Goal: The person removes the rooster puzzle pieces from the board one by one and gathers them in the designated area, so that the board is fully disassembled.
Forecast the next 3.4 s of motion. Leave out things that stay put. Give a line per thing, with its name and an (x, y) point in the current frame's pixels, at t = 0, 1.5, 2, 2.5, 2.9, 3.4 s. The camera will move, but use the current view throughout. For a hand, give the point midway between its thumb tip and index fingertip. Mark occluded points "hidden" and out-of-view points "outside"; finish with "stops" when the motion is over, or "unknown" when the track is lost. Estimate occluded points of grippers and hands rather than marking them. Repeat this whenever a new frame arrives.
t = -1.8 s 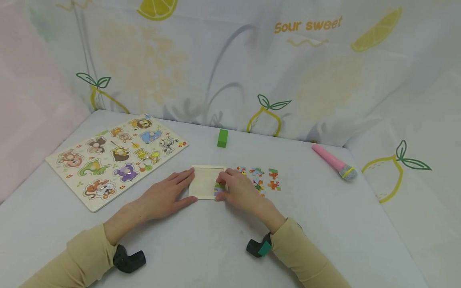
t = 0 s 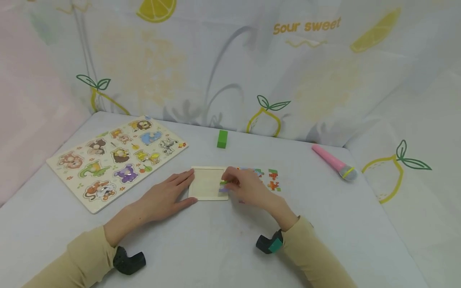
green and purple jigsaw piece: (225, 187) (279, 199) stops
right hand: (221, 186) (278, 197) (275, 198) (275, 199) (275, 198) (276, 203)

